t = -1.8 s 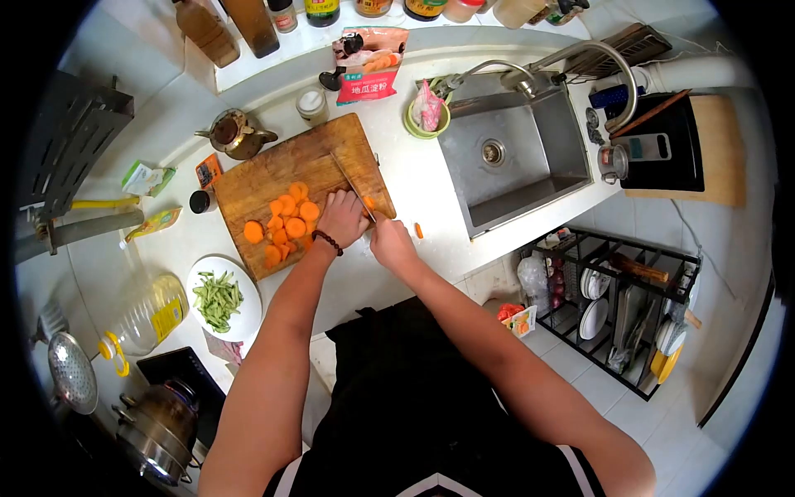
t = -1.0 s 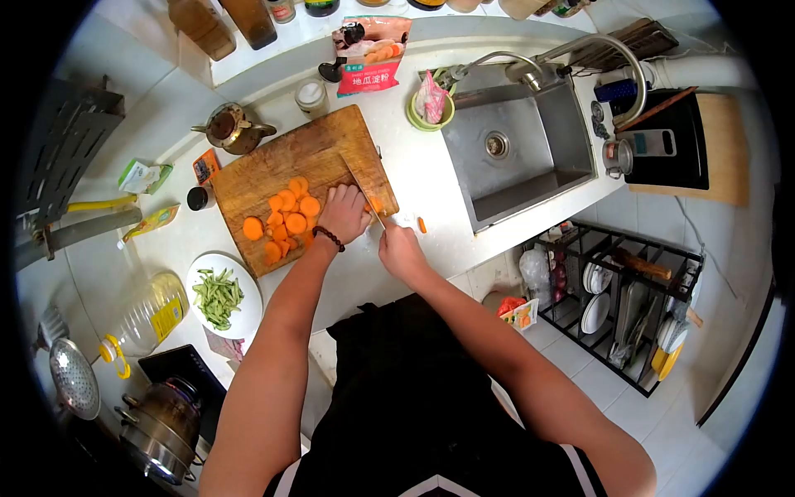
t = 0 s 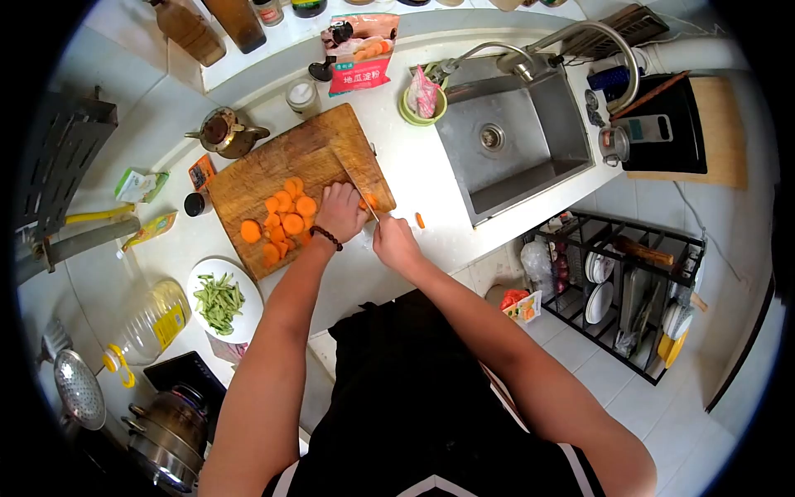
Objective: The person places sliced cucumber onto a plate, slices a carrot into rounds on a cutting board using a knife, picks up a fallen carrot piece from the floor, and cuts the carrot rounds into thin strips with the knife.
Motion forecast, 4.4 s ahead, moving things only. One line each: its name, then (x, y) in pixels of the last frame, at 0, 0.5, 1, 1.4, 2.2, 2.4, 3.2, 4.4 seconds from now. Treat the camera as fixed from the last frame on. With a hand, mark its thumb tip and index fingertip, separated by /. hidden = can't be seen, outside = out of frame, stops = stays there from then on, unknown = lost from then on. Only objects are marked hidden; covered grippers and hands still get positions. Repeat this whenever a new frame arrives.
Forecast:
left hand: (358, 209)/(358, 197) (358, 209)/(357, 196) (359, 208)/(355, 198) (357, 208)/(355, 198) (357, 207)/(353, 201) (347, 204)/(344, 200) (348, 210)/(345, 205) (347, 211)/(344, 206)

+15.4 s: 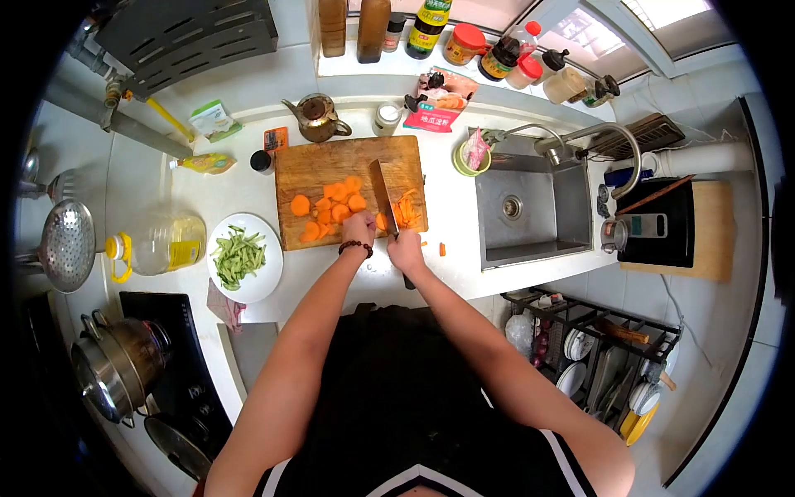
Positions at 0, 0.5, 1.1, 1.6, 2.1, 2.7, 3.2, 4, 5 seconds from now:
cleaver with black handle: (386, 206) (399, 207) (407, 226) (411, 231) (432, 221) (426, 243) (435, 237) (505, 256) (507, 263)
stack of carrot slices: (380, 221) (384, 222) (413, 211) (402, 208) (404, 205) (401, 213) (396, 212) (407, 216) (409, 216)
left hand: (372, 225)/(371, 221) (374, 225)/(372, 223) (379, 198)/(374, 185) (393, 204)/(394, 201) (369, 196)/(375, 191) (404, 203)/(399, 196) (392, 200)/(392, 197) (461, 285)/(444, 284) (417, 221)/(415, 216)
right hand: (392, 236)/(395, 241) (403, 234)/(406, 238) (445, 239)/(442, 227) (448, 238)/(442, 228) (469, 230)/(461, 217) (458, 236)/(450, 226) (466, 233)/(459, 224) (506, 284)/(508, 283) (506, 293)/(507, 294)

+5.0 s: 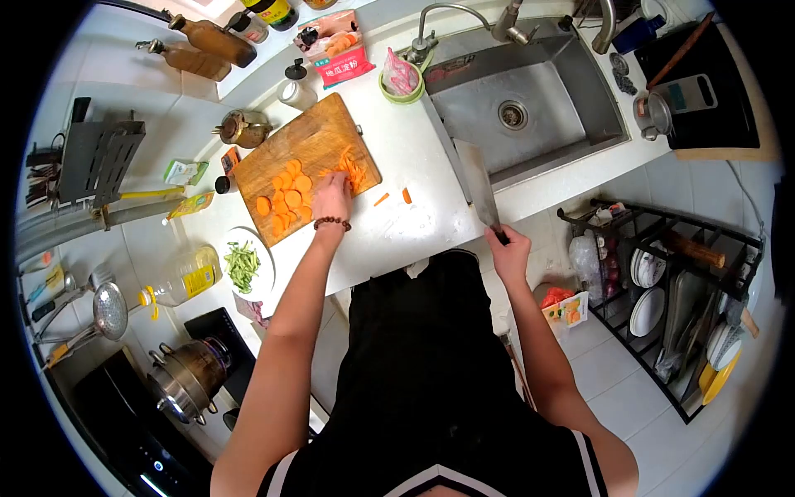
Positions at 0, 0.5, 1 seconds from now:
cleaver with black handle: (479, 190) (473, 193) (462, 181)
left hand: (348, 181)/(345, 176) (383, 205)/(378, 200) (377, 180)/(366, 180)
right hand: (487, 230)/(493, 230) (482, 232)/(486, 231) (474, 221)/(479, 224)

